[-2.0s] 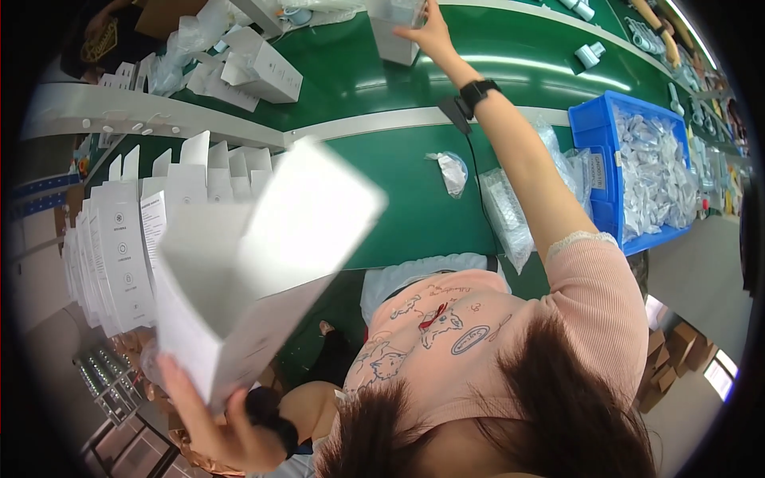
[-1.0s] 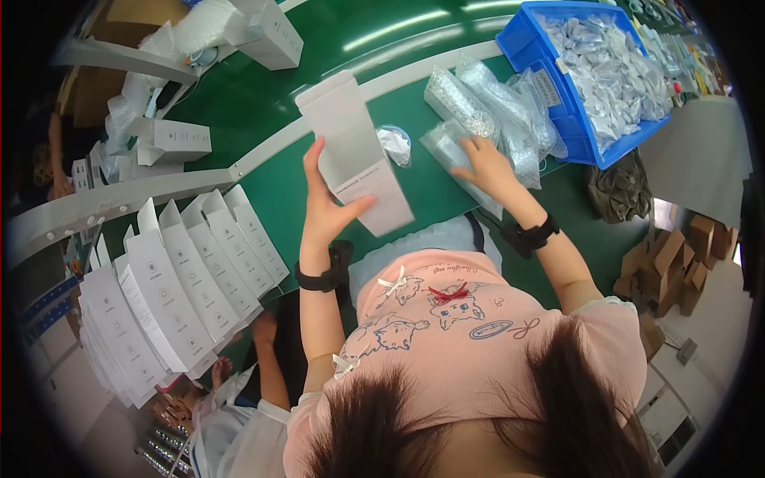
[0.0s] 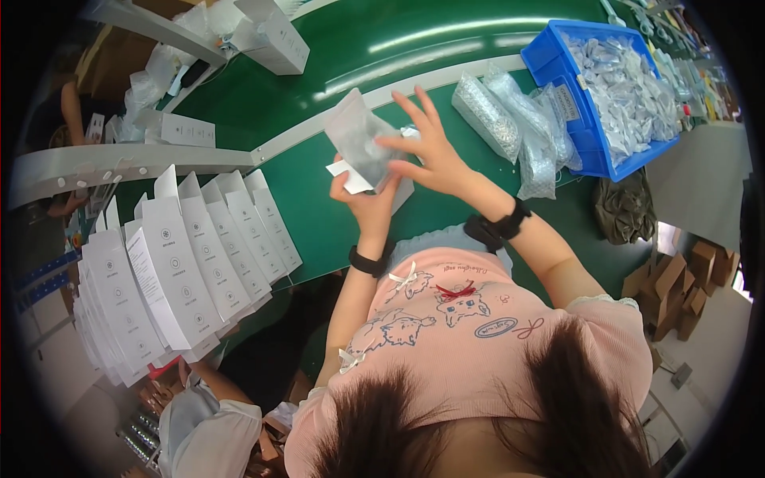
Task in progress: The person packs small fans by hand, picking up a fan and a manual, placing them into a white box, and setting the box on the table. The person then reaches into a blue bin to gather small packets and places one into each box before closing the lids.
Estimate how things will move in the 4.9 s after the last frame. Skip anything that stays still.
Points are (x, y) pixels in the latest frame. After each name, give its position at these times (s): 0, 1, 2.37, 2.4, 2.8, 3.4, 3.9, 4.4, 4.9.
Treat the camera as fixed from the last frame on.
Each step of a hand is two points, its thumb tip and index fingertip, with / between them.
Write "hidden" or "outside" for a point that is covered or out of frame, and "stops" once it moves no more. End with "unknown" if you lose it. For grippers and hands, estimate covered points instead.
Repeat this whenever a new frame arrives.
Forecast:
white product box: (373, 165) (360, 181) outside stops
white product box: hidden hidden (384, 184) (386, 184) (394, 143) (401, 147) (410, 122) (404, 136) (401, 128)
bubble-wrapped fan: (373, 146) (363, 186) outside outside outside hidden hidden hidden hidden
bubble-wrapped fan: (485, 116) (485, 116) (478, 114) (477, 115) (475, 99) (437, 82) (426, 116) (415, 134) (406, 127)
small accessory packet: (410, 134) (367, 180) hidden hidden hidden hidden hidden hidden hidden
small accessory packet: hidden hidden hidden hidden hidden hidden hidden (595, 48) (404, 144)
left hand: (403, 177)/(354, 175) (348, 174)/(343, 175) (387, 163)/(368, 133) (389, 163)/(372, 133) (402, 153)/(373, 118) (415, 140)/(372, 130) (427, 156)/(388, 136) (403, 156)/(393, 149) (393, 135)/(382, 137)
right hand: (400, 153)/(391, 119) (385, 200)/(378, 195) (467, 108)/(467, 81) (466, 110)/(464, 83) (474, 78)/(484, 57) (429, 105)/(437, 70) (548, 49)/(548, 36) (599, 48)/(596, 44) (442, 154)/(420, 149)

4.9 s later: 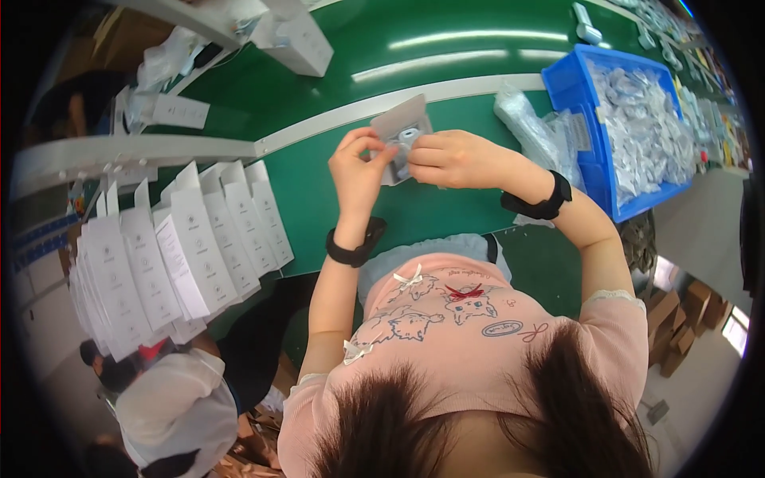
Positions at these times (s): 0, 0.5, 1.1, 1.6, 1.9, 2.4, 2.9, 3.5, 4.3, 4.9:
white product box: (402, 143) (406, 150) outside outside stops
white product box: hidden hidden (379, 165) (401, 194) (394, 154) (428, 174) (428, 176) (449, 133) (476, 128) (502, 145)
bubble-wrapped fan: (406, 143) (410, 150) outside outside outside hidden hidden hidden hidden hidden
bubble-wrapped fan: (524, 123) (524, 123) (524, 123) (520, 125) (519, 116) (499, 149) (455, 116) (477, 133) (499, 144) (487, 148)
small accessory packet: hidden hidden hidden hidden hidden hidden hidden hidden (635, 81) (519, 160)
left hand: (394, 148)/(382, 149) (210, 256)/(168, 240) (377, 208)/(359, 168) (396, 185)/(387, 145) (393, 158)/(373, 121) (445, 164)/(415, 133) (438, 170)/(397, 147) (453, 168)/(411, 147) (469, 165)/(443, 135) (483, 168)/(496, 139)
right hand: (441, 175)/(418, 168) (423, 181)/(422, 121) (384, 8)/outside (493, 117)/(503, 80) (508, 132)/(525, 87) (484, 145)/(481, 115) (437, 149)/(427, 138) (610, 90)/(615, 76) (635, 80)/(639, 76) (514, 165)/(501, 144)

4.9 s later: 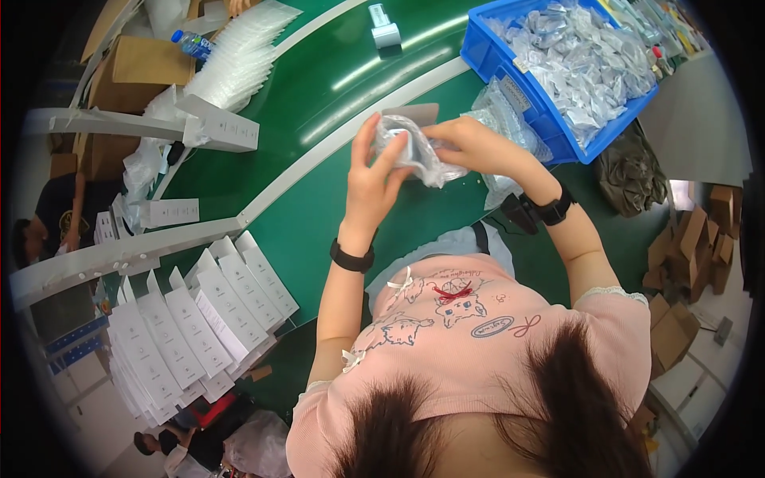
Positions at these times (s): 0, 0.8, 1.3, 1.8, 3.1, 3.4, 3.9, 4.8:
white product box: (406, 143) (395, 154) (411, 155) (237, 107) stops
white product box: hidden hidden hidden hidden (346, 229) (356, 193) (391, 168) (408, 162)
bubble-wrapped fan: (412, 151) (390, 160) (396, 169) (282, 49) (282, 49) (282, 49) hidden hidden
bubble-wrapped fan: (488, 147) (488, 147) (488, 147) (488, 147) (490, 161) (482, 151) (402, 108) (389, 123)
small accessory packet: (440, 148) (392, 177) (391, 185) (408, 169) hidden hidden hidden hidden
left hand: (414, 170)/(406, 140) (378, 172)/(373, 167) (385, 176)/(379, 173) (357, 196)/(334, 174) (339, 211)/(318, 183) (359, 192)/(336, 166) (405, 176)/(361, 165) (426, 173)/(375, 162)
right hand: (439, 155)/(419, 142) (411, 166)/(407, 160) (413, 199)/(397, 192) (418, 200)/(399, 167) (468, 139)/(475, 118) (463, 153)/(457, 127) (430, 65)/(449, 48) (452, 139)/(449, 85)

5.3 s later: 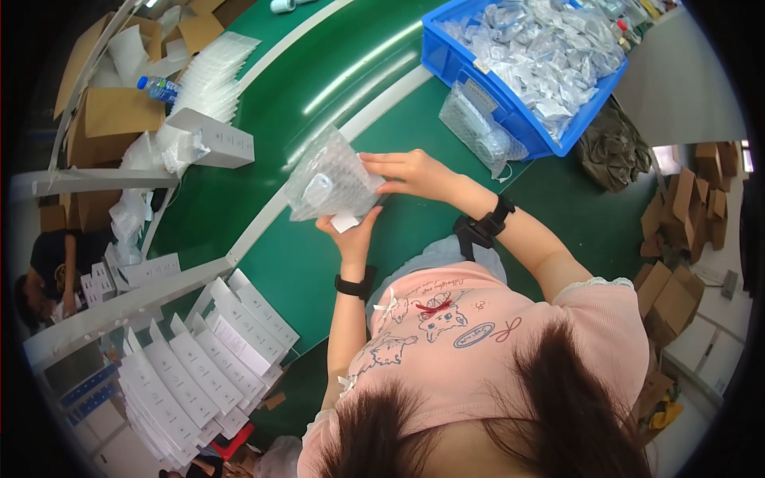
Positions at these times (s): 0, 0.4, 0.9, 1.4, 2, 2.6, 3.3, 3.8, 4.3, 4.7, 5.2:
white product box: (347, 201) (368, 172) (354, 183) (358, 171) (353, 200) (324, 217) (324, 219) (281, 146) (229, 112) stops
white product box: hidden hidden hidden hidden hidden hidden hidden (261, 304) (336, 271) (330, 258) (343, 188)
bubble-wrapped fan: (331, 182) (357, 146) (350, 167) (366, 173) (343, 181) (323, 213) (318, 223) (271, 142) (221, 113) stops
small accessory packet: hidden hidden hidden hidden hidden (387, 155) (338, 229) (300, 149) hidden hidden hidden
small accessory packet: hidden hidden hidden hidden hidden (370, 140) (411, 130) stops
left hand: (380, 206)/(331, 204) (395, 197)/(352, 187) (383, 204)/(346, 186) (377, 199)/(361, 189) (344, 192)/(336, 193) (316, 216)/(302, 219) (290, 237)/(269, 231) (293, 308)/(247, 301) (330, 267)/(295, 250) (328, 255)/(299, 240) (360, 213)/(318, 184)
right hand: (384, 192)/(367, 167) (402, 165)/(380, 144) (432, 125)/(418, 98) (558, 101)/(553, 82) (569, 67)/(576, 59) (386, 160)/(370, 121) (359, 223)/(329, 206) (301, 172)/(294, 101) (312, 106)/(301, 63) (379, 81)/(379, 62) (474, 143)/(472, 104)

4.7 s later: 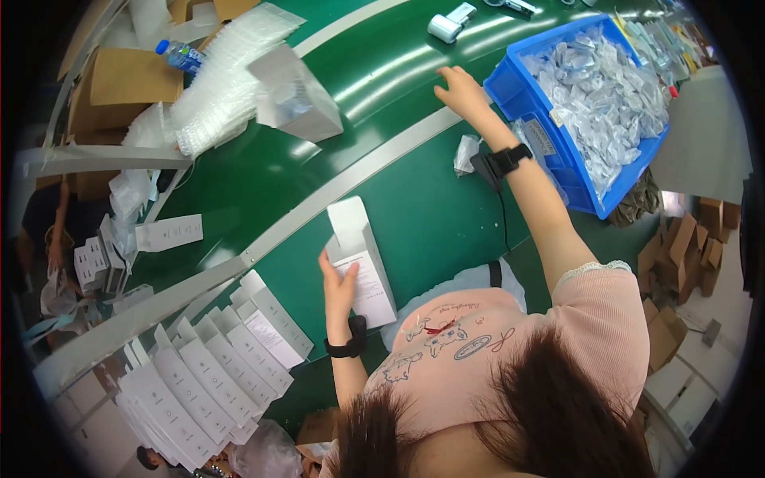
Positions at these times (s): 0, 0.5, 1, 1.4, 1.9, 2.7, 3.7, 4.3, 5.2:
white product box: (362, 269) (398, 206) (401, 201) (378, 221) (390, 250) (393, 242) (227, 138) (211, 155) (211, 155)
bubble-wrapped fan: (540, 161) (526, 157) (513, 168) (394, 209) (395, 265) (389, 248) (216, 140) (209, 135) hidden
small accessory packet: (467, 154) (467, 154) (467, 154) (467, 154) (463, 156) (396, 239) hidden hidden hidden
left hand: (361, 266)/(329, 245) (409, 233)/(374, 198) (425, 224)/(378, 209) (402, 224)/(350, 226) (417, 272)/(373, 265) (386, 251)/(379, 251) (207, 140)/(204, 148) (363, 140)/(346, 119) (445, 258)/(450, 224)
right hand: (438, 91)/(441, 71) (517, 172)/(524, 134) (511, 170)/(535, 108) (421, 224)/(419, 193) (453, 186)/(450, 158) (416, 278)/(399, 272) (402, 136)/(387, 112) (408, 47)/(409, 24) (500, 302)/(500, 285)

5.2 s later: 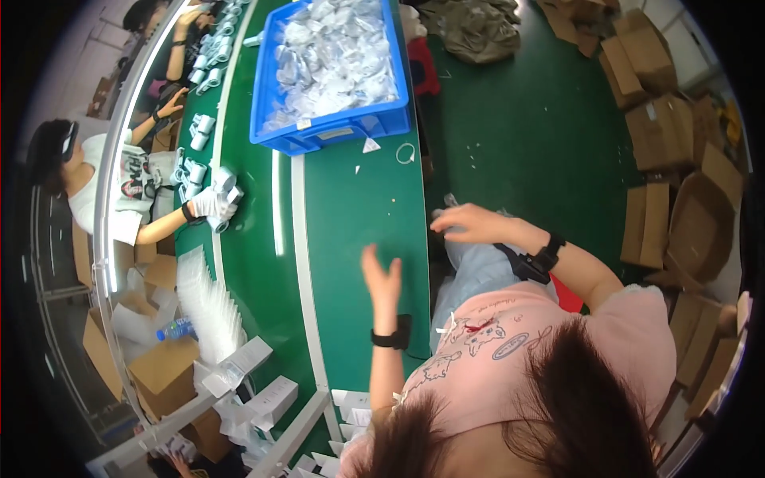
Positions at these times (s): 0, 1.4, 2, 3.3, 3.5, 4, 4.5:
bunch of small packets: hidden (304, 42) (291, 24) (334, 188) (342, 187) (337, 195) (334, 188)
left hand: (397, 258)/(372, 240) (308, 56)/(303, 81) (296, 35)/(304, 34) (332, 184)/(330, 186) (346, 174)/(330, 188) (357, 195)/(342, 212) (364, 214)/(358, 224)
right hand: (453, 236)/(440, 227) (309, 46)/(316, 35) (303, 22)/(301, 29) (335, 168)/(330, 162) (347, 161)/(338, 151) (349, 162)/(329, 148) (347, 166)/(327, 162)

